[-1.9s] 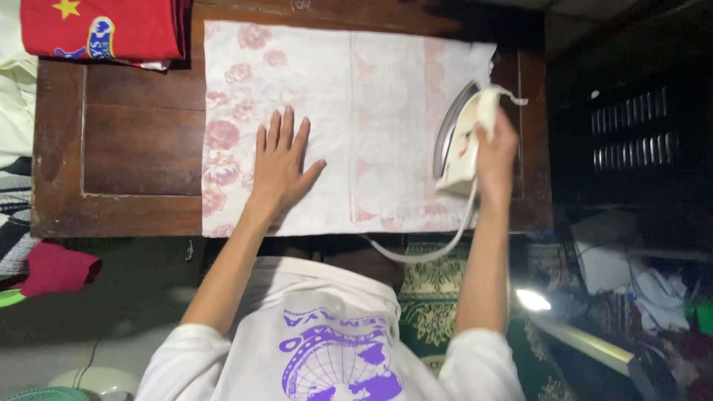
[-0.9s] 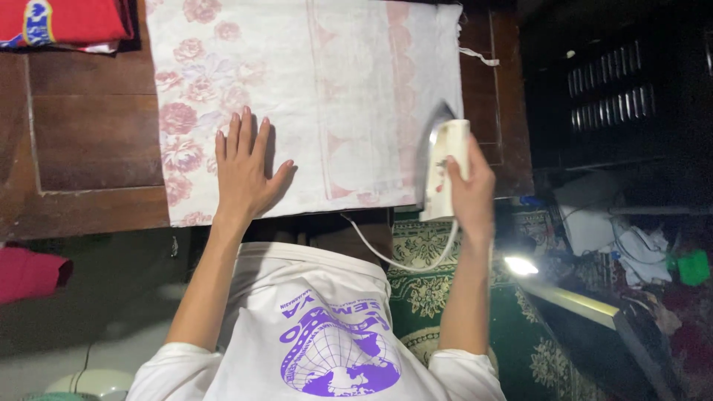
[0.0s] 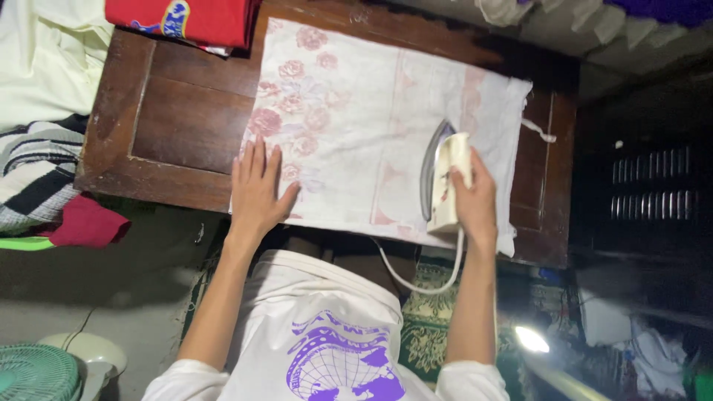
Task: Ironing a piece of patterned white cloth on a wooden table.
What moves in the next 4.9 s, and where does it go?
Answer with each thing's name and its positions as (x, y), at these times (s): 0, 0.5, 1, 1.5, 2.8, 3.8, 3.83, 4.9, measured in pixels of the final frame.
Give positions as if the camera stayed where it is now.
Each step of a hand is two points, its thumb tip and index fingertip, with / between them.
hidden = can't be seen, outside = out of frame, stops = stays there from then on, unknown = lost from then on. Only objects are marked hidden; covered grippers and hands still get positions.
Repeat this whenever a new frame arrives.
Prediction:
cream electric iron: (446, 180) (337, 170) (402, 121) (296, 116) (447, 125) (483, 111) (492, 113) (492, 201)
left hand: (297, 185)/(276, 145) (274, 180)/(259, 146) (274, 178)/(258, 146) (279, 187)/(259, 152) (307, 116)/(290, 76) (371, 86)/(362, 45) (371, 86)/(363, 45) (376, 181)/(367, 134)
right hand: (452, 171)/(465, 146) (339, 157)/(343, 128) (403, 106)/(408, 83) (298, 108)/(294, 78) (455, 110)/(477, 86) (491, 93)/(521, 72) (500, 94)/(529, 75) (500, 192)/(528, 174)

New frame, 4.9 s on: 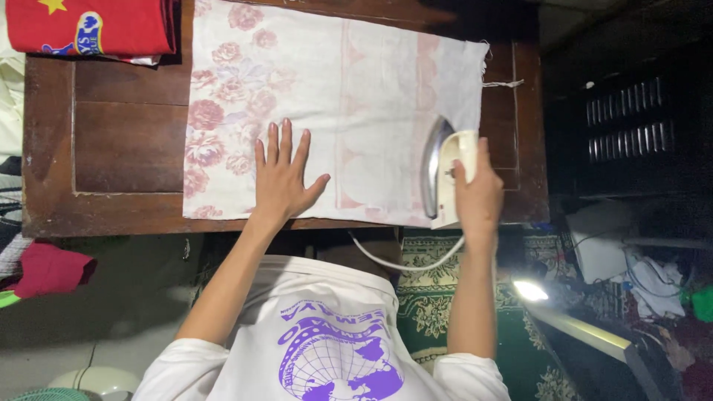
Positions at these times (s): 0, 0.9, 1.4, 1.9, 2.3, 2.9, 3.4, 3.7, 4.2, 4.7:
cream electric iron: (450, 175) (484, 213) (394, 190) (360, 179) (343, 184) (200, 203) (266, 196) (176, 223) (248, 181) (193, 201)
left hand: (327, 178)/(306, 131) (367, 204)/(357, 158) (272, 179)/(249, 145) (380, 206)/(352, 157) (365, 206)/(334, 147) (216, 212)/(172, 155) (273, 211)/(252, 155) (183, 232)/(140, 177) (261, 194)/(236, 135) (200, 210)/(166, 151)
right hand: (455, 165)/(482, 139) (493, 207)/(520, 186) (399, 184)/(418, 150) (426, 176)/(440, 155) (425, 185)/(451, 159) (414, 176)/(442, 149) (362, 163)/(377, 128) (362, 160)/(377, 125) (359, 147)/(377, 112) (362, 145)/(377, 110)

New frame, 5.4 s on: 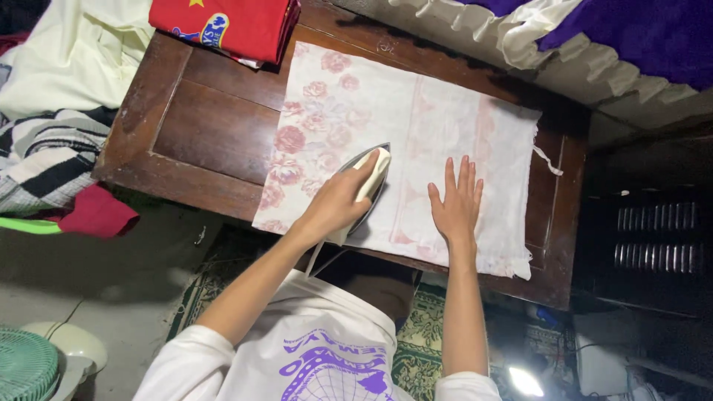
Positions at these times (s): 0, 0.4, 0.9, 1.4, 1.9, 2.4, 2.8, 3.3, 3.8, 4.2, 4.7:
cream electric iron: (361, 192) (247, 174) (375, 143) (292, 105) (372, 105) (294, 87) (355, 182) (346, 199) (283, 190) (427, 238) (364, 210)
left hand: (362, 199)/(372, 145) (256, 173)/(239, 121) (375, 153)/(381, 100) (297, 110)/(290, 55) (373, 110)/(380, 55) (294, 86)/(284, 27) (357, 197)/(365, 140) (344, 211)/(352, 157) (286, 197)/(274, 142) (424, 249)/(438, 198) (361, 222)/(367, 173)
right hand: (430, 185)/(451, 158) (429, 183)/(451, 156) (421, 156)/(441, 129) (422, 154)/(443, 129) (427, 151)/(450, 126) (429, 154)/(452, 129) (440, 219)/(466, 193) (437, 230)/(461, 206) (455, 234)/(477, 211) (472, 243)/(497, 223) (474, 247)/(498, 226)

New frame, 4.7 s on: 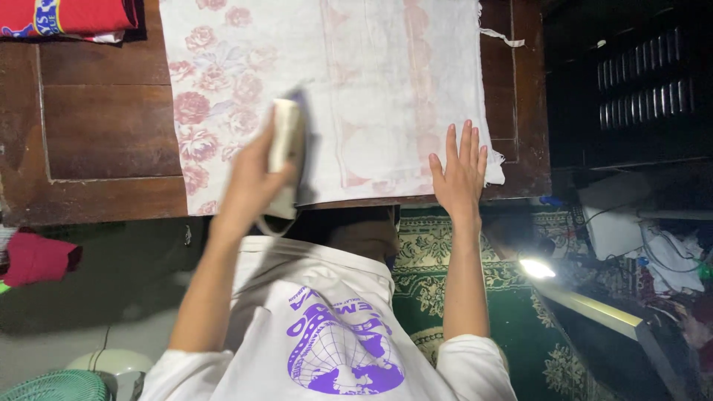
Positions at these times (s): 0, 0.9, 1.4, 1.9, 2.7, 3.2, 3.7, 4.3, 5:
cream electric iron: (285, 154) (384, 165) (263, 144) (267, 158) (166, 171) (234, 142) (154, 161) (256, 82) (187, 93)
left hand: (287, 167)/(273, 111) (389, 179)/(401, 119) (266, 156)/(246, 96) (270, 164)/(243, 109) (183, 171)/(143, 125) (248, 152)/(219, 96) (164, 163)/(115, 112) (268, 90)/(242, 23) (200, 96)/(163, 44)
right hand: (433, 156)/(453, 126) (444, 164)/(460, 136) (440, 166)/(455, 137) (346, 133)/(356, 97) (338, 122)/(352, 87) (339, 120)/(351, 81) (339, 107)/(354, 70) (336, 71)/(347, 32) (312, 70)/(319, 29)

